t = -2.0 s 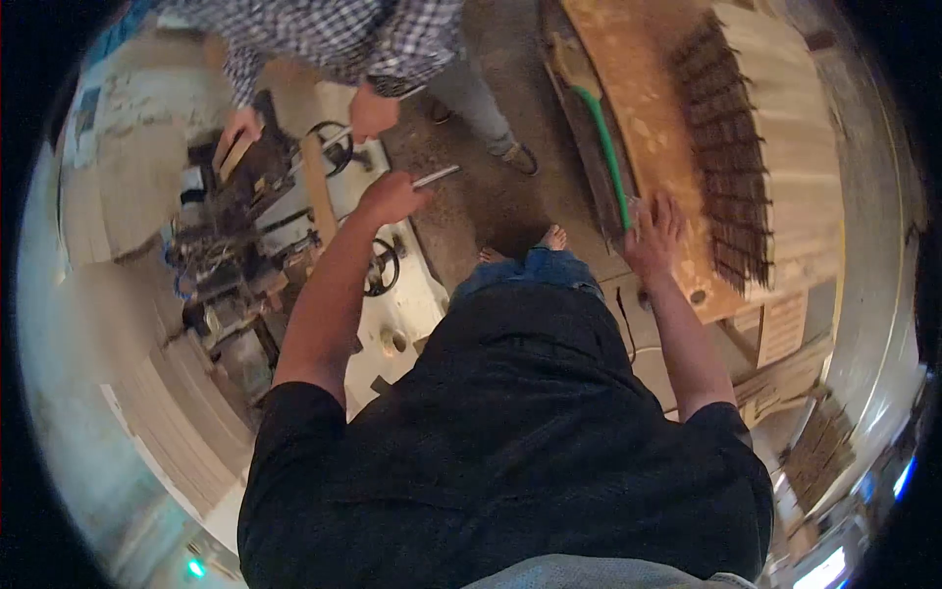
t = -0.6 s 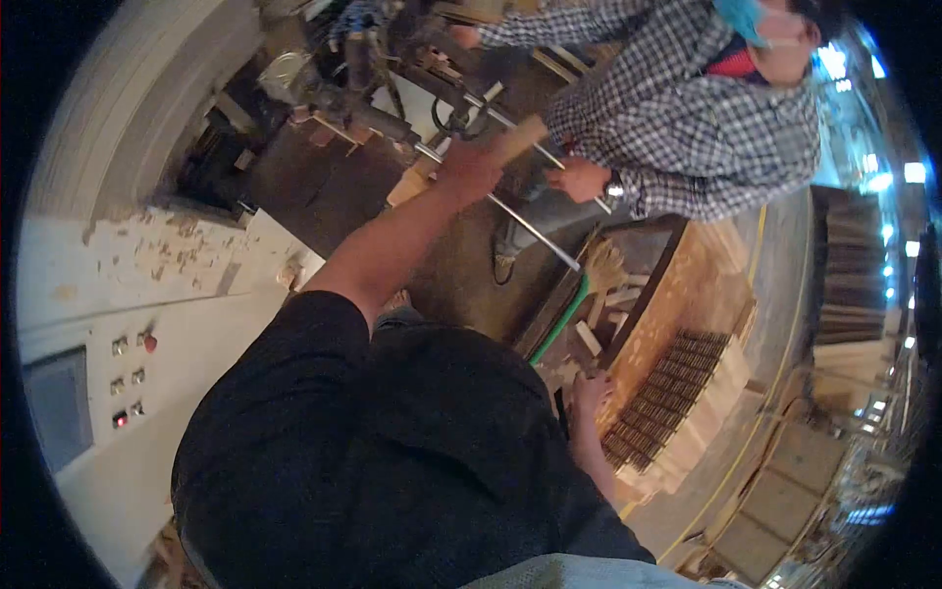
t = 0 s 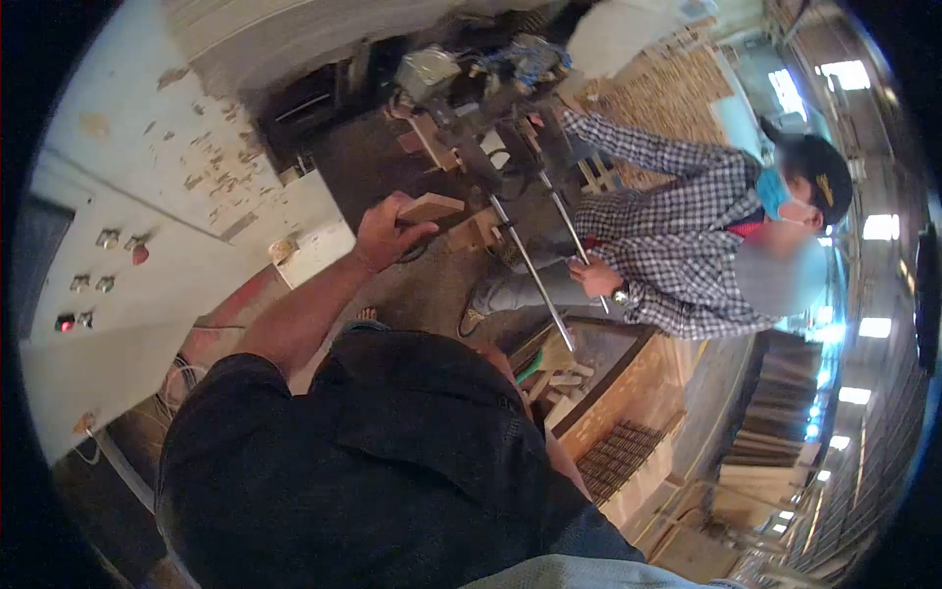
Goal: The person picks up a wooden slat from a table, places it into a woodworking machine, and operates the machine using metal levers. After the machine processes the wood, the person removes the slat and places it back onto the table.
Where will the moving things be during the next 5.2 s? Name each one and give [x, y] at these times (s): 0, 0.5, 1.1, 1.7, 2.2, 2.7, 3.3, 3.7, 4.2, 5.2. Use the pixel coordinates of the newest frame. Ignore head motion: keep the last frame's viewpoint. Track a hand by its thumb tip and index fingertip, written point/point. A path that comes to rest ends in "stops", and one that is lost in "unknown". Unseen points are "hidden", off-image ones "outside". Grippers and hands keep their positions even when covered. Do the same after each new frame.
wooden slat: [427, 209] [427, 227] [433, 227] [440, 228] [369, 170] [339, 204] [365, 137] [412, 122] hidden hidden
wooden slat: [431, 140] [431, 140] [431, 140] [431, 140] [429, 140] [430, 140] [427, 183] [451, 276] [479, 334] [602, 451]
left hand: [434, 226]/[409, 204] [391, 232]/[393, 219] [390, 232]/[396, 217] [395, 236]/[400, 220] [371, 222]/[373, 220] [358, 237]/[353, 226] [385, 165]/[359, 148] [425, 145]/[404, 124] [438, 158]/[424, 141] [439, 187]/[440, 175]
right hand: [469, 352]/[472, 341] [493, 348]/[492, 340] [508, 341]/[510, 339] [461, 314]/[462, 307] [414, 194]/[428, 160] [414, 183]/[439, 153] [423, 232]/[441, 210] [457, 324]/[475, 287] [469, 380]/[492, 349] [551, 463]/[583, 465]

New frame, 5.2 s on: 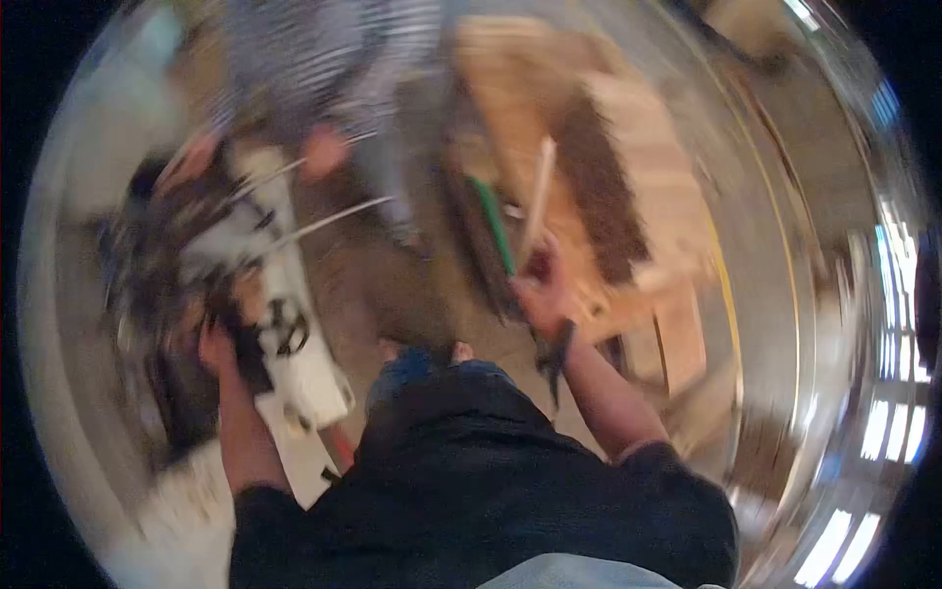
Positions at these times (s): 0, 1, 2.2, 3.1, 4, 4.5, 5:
wooden slat: [537, 203] [678, 280] hidden hidden hidden hidden hidden
left hand: [220, 317]/[214, 311] [267, 335]/[242, 328] [261, 339]/[225, 337] [265, 335]/[226, 329] stops
right hand: [518, 282]/[546, 235] [628, 290]/[662, 278] [534, 296]/[552, 262] [537, 278]/[544, 256] stops

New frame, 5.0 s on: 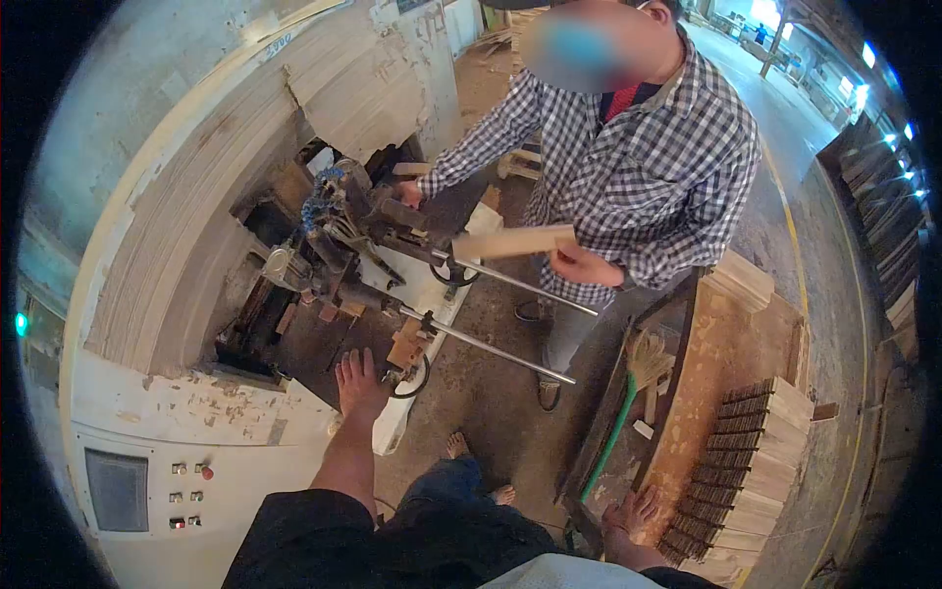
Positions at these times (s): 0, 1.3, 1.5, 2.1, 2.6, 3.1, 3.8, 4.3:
left hand: [391, 381]/[363, 349] [388, 381]/[364, 348] [388, 382]/[364, 347] [390, 381]/[362, 348] [389, 383]/[361, 348] [392, 383]/[362, 350] [387, 383]/[363, 349] [373, 368]/[354, 344]
right hand: [616, 504]/[633, 492] [616, 506]/[634, 494] [617, 505]/[634, 494] [616, 508]/[632, 493] [615, 508]/[630, 493] [620, 504]/[630, 493] [614, 502]/[632, 491] [524, 384]/[546, 360]

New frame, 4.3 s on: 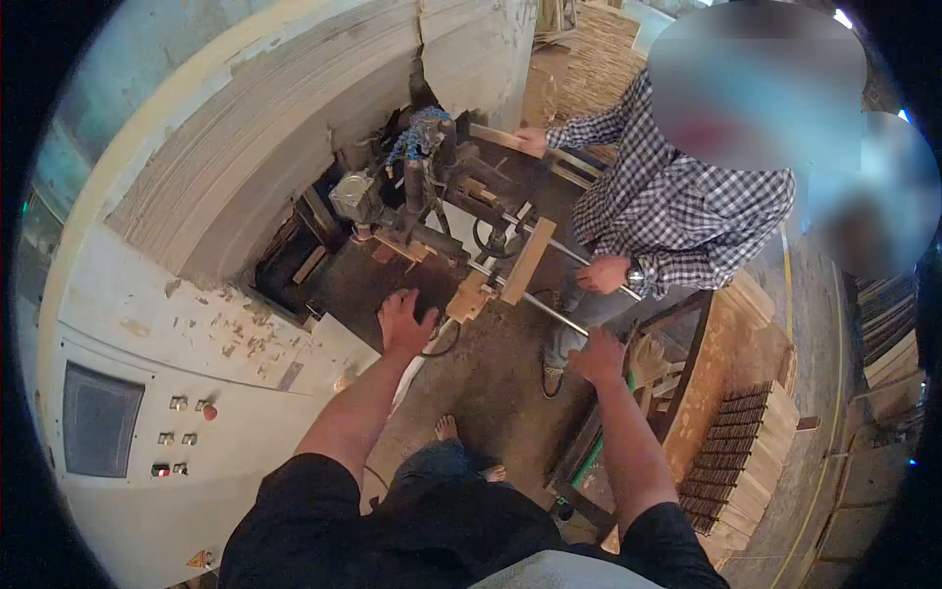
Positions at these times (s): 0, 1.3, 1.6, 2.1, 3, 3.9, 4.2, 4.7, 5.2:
wooden slat: [400, 246] [381, 296] [379, 312] [379, 312] [379, 312] [381, 312] [415, 330] [536, 383] [715, 558]
wooden slat: [527, 261] [527, 261] [527, 261] [502, 217] [402, 247] stops
left hand: [430, 314]/[414, 287] [412, 323]/[408, 295] [493, 307]/[493, 281] [495, 273]/[485, 246] [401, 248]/[392, 247] [372, 313]/[372, 289] [390, 347]/[389, 325] [489, 392]/[503, 367] [453, 363]/[462, 350]
right hand: [576, 348]/[596, 330] [578, 340]/[591, 338] [576, 340]/[590, 338] [576, 338]/[591, 334] [578, 339]/[591, 336] [580, 337]/[596, 333] [575, 336]/[589, 318] [512, 387]/[517, 385] [716, 559]/[718, 568]

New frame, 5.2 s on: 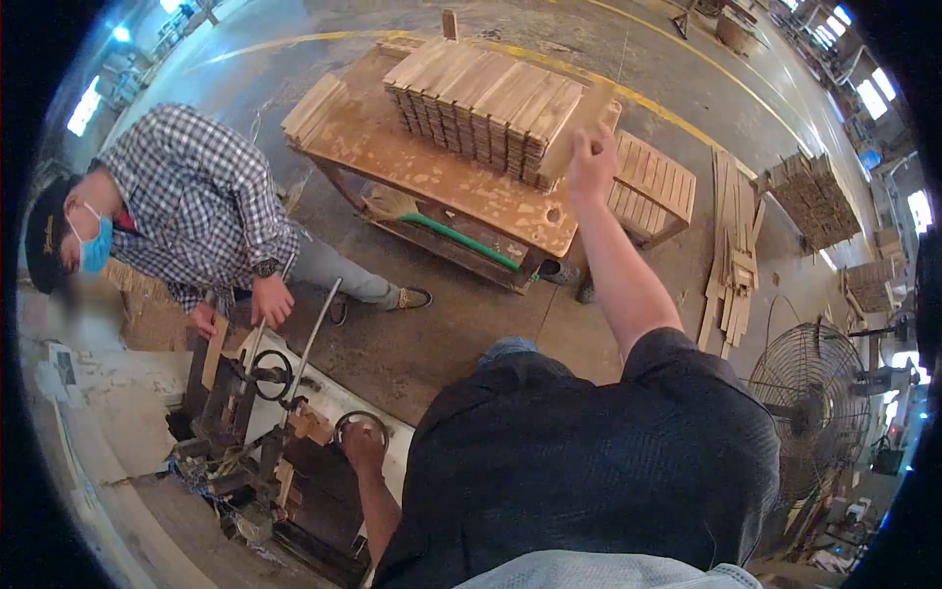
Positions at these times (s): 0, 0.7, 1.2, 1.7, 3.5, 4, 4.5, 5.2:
left hand: [374, 430]/[362, 421] [383, 444]/[371, 442] [365, 444]/[357, 443] [381, 457]/[348, 459] unknown
right hand: [572, 135]/[589, 127] [553, 161]/[574, 135] [557, 162]/[574, 136] [523, 347]/[507, 336] unknown

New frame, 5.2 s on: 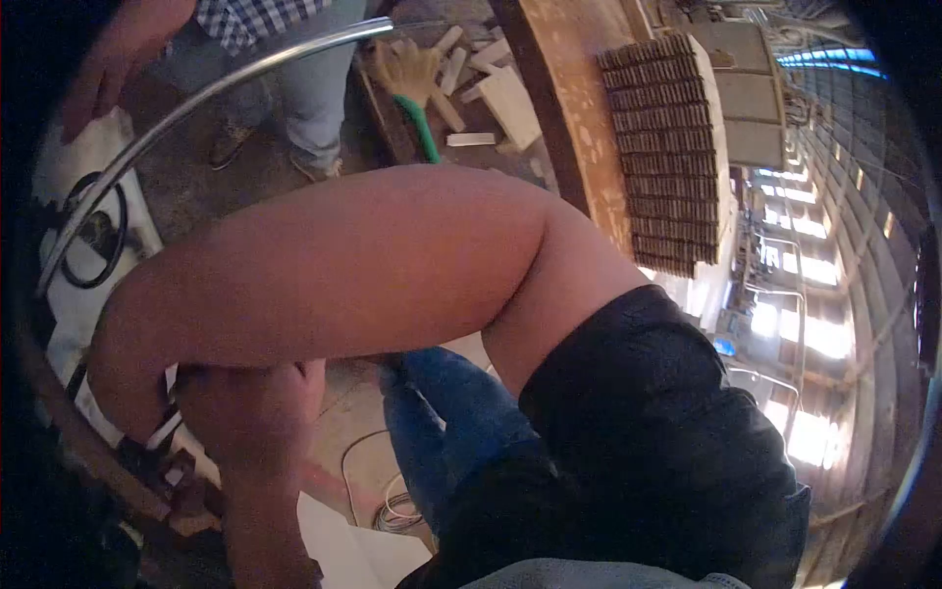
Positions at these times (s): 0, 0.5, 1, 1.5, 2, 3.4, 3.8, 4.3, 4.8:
wooden slat: [147, 581] [147, 581] [147, 581] [147, 581] [147, 581] [147, 581] [147, 581] [141, 555] outside
left hand: [297, 344]/[260, 313] [285, 345]/[247, 322] [295, 343]/[254, 334] [304, 330]/[290, 303] [299, 319]/[290, 283] [312, 293]/[280, 298] [226, 579]/[204, 587] [148, 513]/[117, 531] [294, 540]/[249, 576]
right hand: [147, 416]/[160, 398] [150, 421]/[158, 405] [152, 427]/[156, 413] [170, 428]/[175, 412] [146, 400]/[152, 391] [144, 368]/[153, 353] [146, 398]/[155, 370] [141, 384]/[148, 359] [140, 401]/[143, 379]

